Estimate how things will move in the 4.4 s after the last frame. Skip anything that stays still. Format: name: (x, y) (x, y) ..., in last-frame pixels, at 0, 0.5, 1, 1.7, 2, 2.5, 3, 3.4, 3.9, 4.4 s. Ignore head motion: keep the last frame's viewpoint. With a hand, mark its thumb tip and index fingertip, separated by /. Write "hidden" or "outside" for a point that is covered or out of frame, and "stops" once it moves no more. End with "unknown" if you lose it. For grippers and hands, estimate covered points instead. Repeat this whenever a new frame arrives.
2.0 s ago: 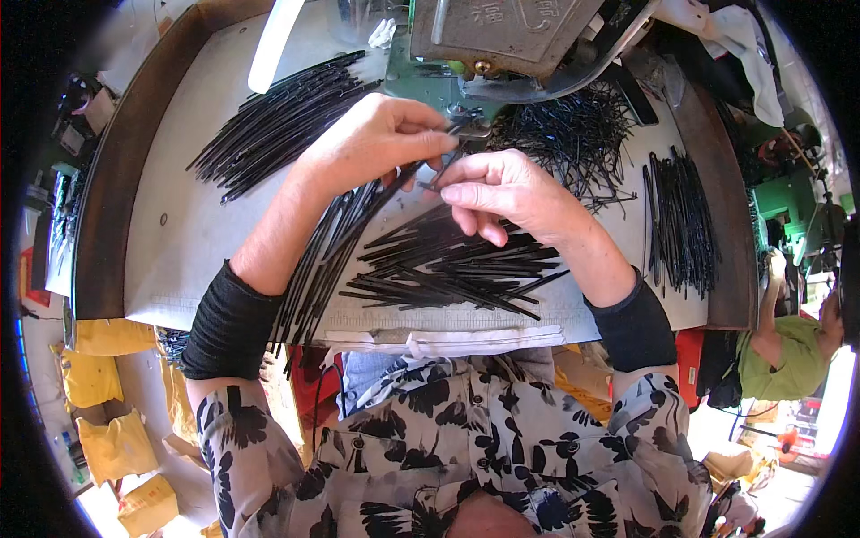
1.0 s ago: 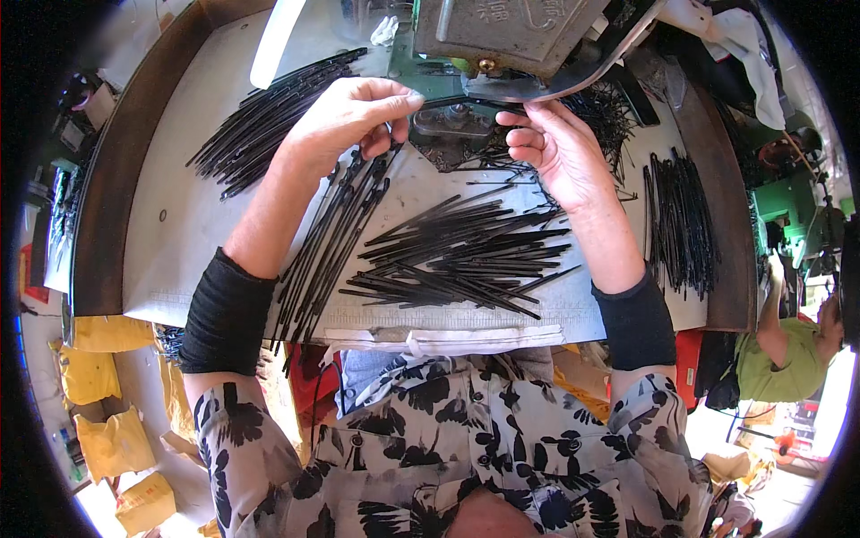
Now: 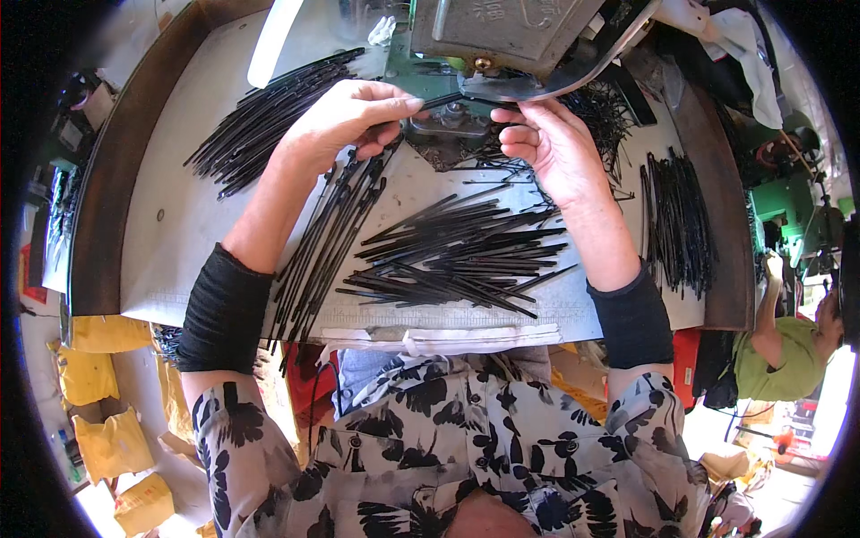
black folding umbrella rib: (450, 98) (451, 98) (454, 99) (458, 97) (489, 125) (498, 149) (481, 203) (467, 215) (467, 211) (470, 206)
long thin black rod: hidden hidden hidden hidden hidden hidden (359, 217) (362, 212) (384, 205) (384, 211)
left hand: (421, 103)/(417, 122) (413, 103)/(410, 120) (417, 100)/(413, 118) (421, 101)/(414, 117) (422, 115)/(408, 127) (400, 134)/(377, 132) (390, 132)/(374, 133) (411, 124)/(403, 131) (432, 117)/(434, 115) (431, 110)/(431, 103)
right hand: (534, 102)/(514, 99) (527, 103)/(506, 102) (530, 100)/(511, 100) (529, 103)/(505, 100) (541, 102)/(528, 89) (490, 153)/(490, 154) (474, 189)/(452, 169) (460, 206)/(440, 186) (460, 195)/(442, 177) (464, 186)/(445, 164)

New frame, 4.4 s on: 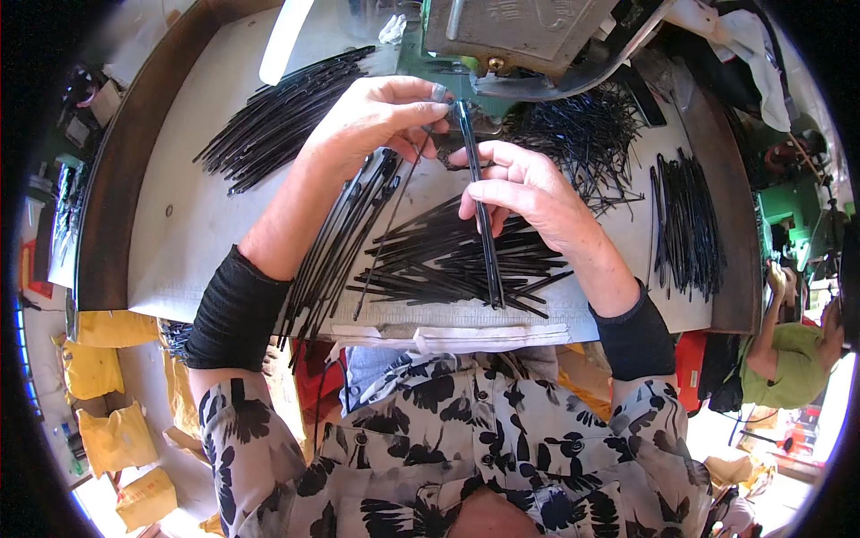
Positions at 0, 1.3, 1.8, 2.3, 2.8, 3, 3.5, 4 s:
black folding umbrella rib: (481, 204) (493, 204) (506, 207) (498, 205) (496, 203) (495, 203) (495, 203) (484, 205)
long thin black rod: (395, 208) (383, 192) (412, 204) (423, 202) (425, 202) (426, 203) (421, 200) (468, 227)
left hand: (443, 109)/(443, 102) (459, 105)/(442, 120) (464, 108)/(456, 112) (466, 104)/(457, 115) (466, 101)/(458, 116) (466, 102)/(458, 117) (467, 104)/(452, 119) (479, 113)/(459, 131)
right hand: (475, 185)/(457, 163) (488, 163)/(471, 156) (494, 152)/(484, 151) (484, 148)/(476, 146) (483, 143)/(475, 142) (483, 140)/(472, 139) (480, 142)/(470, 140) (473, 149)/(457, 162)

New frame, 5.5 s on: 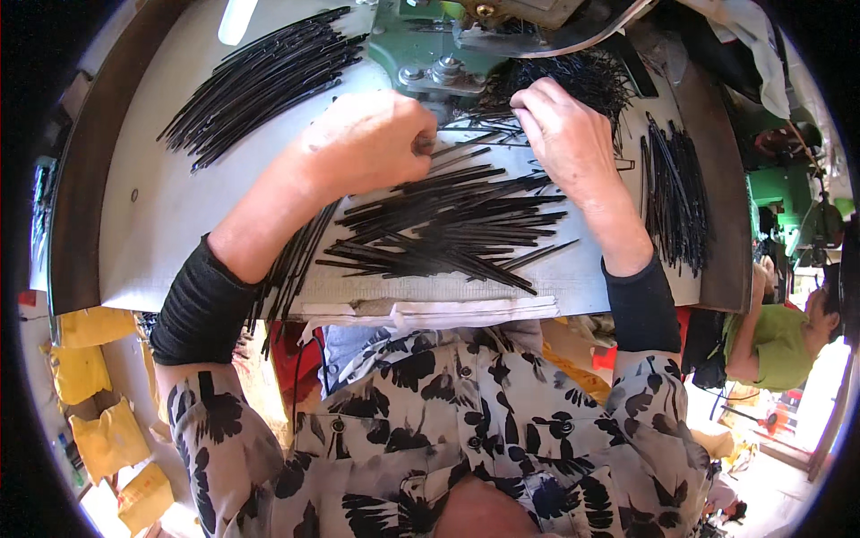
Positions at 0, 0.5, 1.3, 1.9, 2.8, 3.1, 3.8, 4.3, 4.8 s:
short black metal strut: hidden hidden (442, 106) (445, 76) (430, 126) (419, 115) (405, 88) stops
thin hooked wire: hidden (495, 105) (496, 103) (474, 109) (468, 106) (472, 93) (469, 79) stops
left hand: (420, 158)/(418, 144) (423, 140)/(419, 126) (435, 97)/(423, 109) (448, 80)/(446, 82) (455, 102)/(452, 104) (449, 87)/(441, 102) (434, 67)/(428, 89) stops
right hand: (523, 114)/(523, 105) (506, 104)/(509, 92) (508, 106)/(504, 103) (488, 114)/(480, 117) (472, 113)/(464, 121) (476, 94)/(467, 101) (467, 78)/(460, 81) (468, 80)/(461, 83) (472, 75)/(460, 84)

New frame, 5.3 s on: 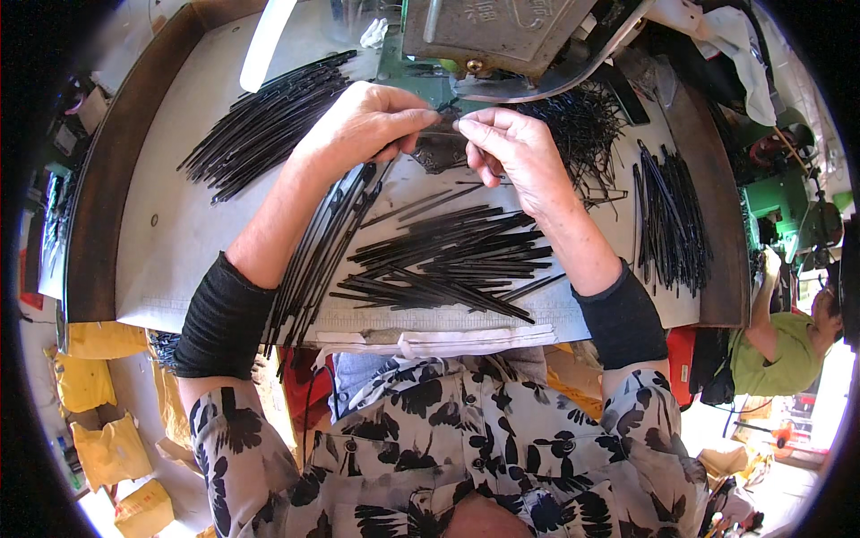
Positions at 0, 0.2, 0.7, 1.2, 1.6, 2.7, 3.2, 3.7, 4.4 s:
short black metal strut: (410, 130) (411, 130) (414, 129) (461, 135) (480, 160) (481, 164) (492, 191) (488, 211) (492, 210)
thin hooked wire: (465, 128) (466, 127) (459, 133) (495, 123) (496, 113) (507, 108) (465, 141) stops
black folding umbrella rib: hidden hidden hidden hidden hidden (294, 138) (346, 142) (361, 157) (367, 158)
left hand: (433, 117)/(425, 128) (433, 115)/(428, 131) (436, 112)/(430, 136) (462, 128)/(460, 149) (309, 112)/(303, 98) (318, 138)/(306, 121) (360, 143)/(348, 127) (368, 160)/(353, 144) (378, 161)/(360, 145)
right hand: (467, 123)/(457, 128) (468, 125)/(459, 131) (488, 121)/(473, 122) (519, 114)/(504, 109) (519, 110)/(501, 109) (524, 107)/(502, 107) (482, 129)/(463, 137) (458, 151)/(439, 158) (464, 147)/(442, 154)

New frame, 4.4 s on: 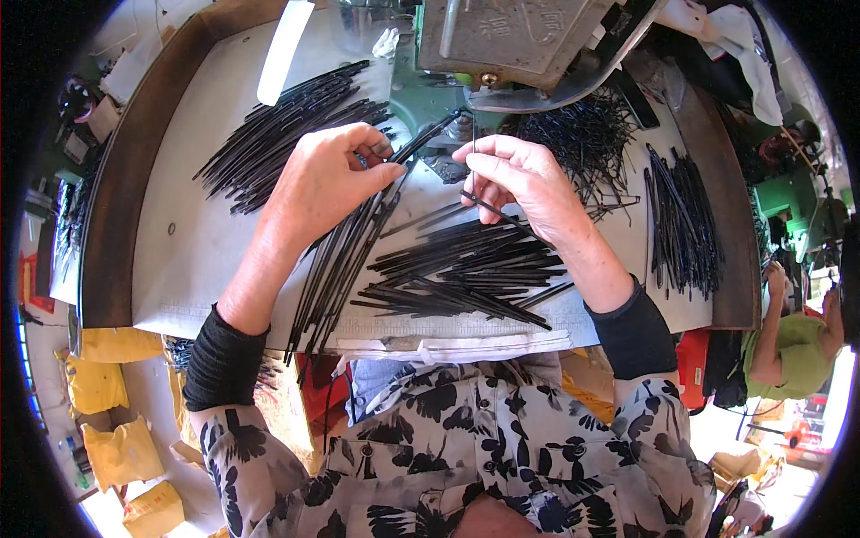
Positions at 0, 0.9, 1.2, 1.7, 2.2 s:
short black metal strut: (508, 218) (515, 217) (509, 219) (487, 228) hidden
thin hooked wire: (474, 148) (473, 149) (470, 151) (466, 166) (470, 169)
black folding umbrella rib: (384, 168) (394, 177) (395, 178) (412, 196) (419, 210)
left hand: (396, 170)/(377, 154) (407, 180)/(392, 171) (418, 169)/(404, 172) (425, 171)/(418, 167) (443, 184)/(435, 166)
right hand: (479, 156)/(458, 163) (479, 154)/(460, 166) (473, 159)/(456, 165) (447, 205)/(436, 214) (448, 197)/(458, 211)

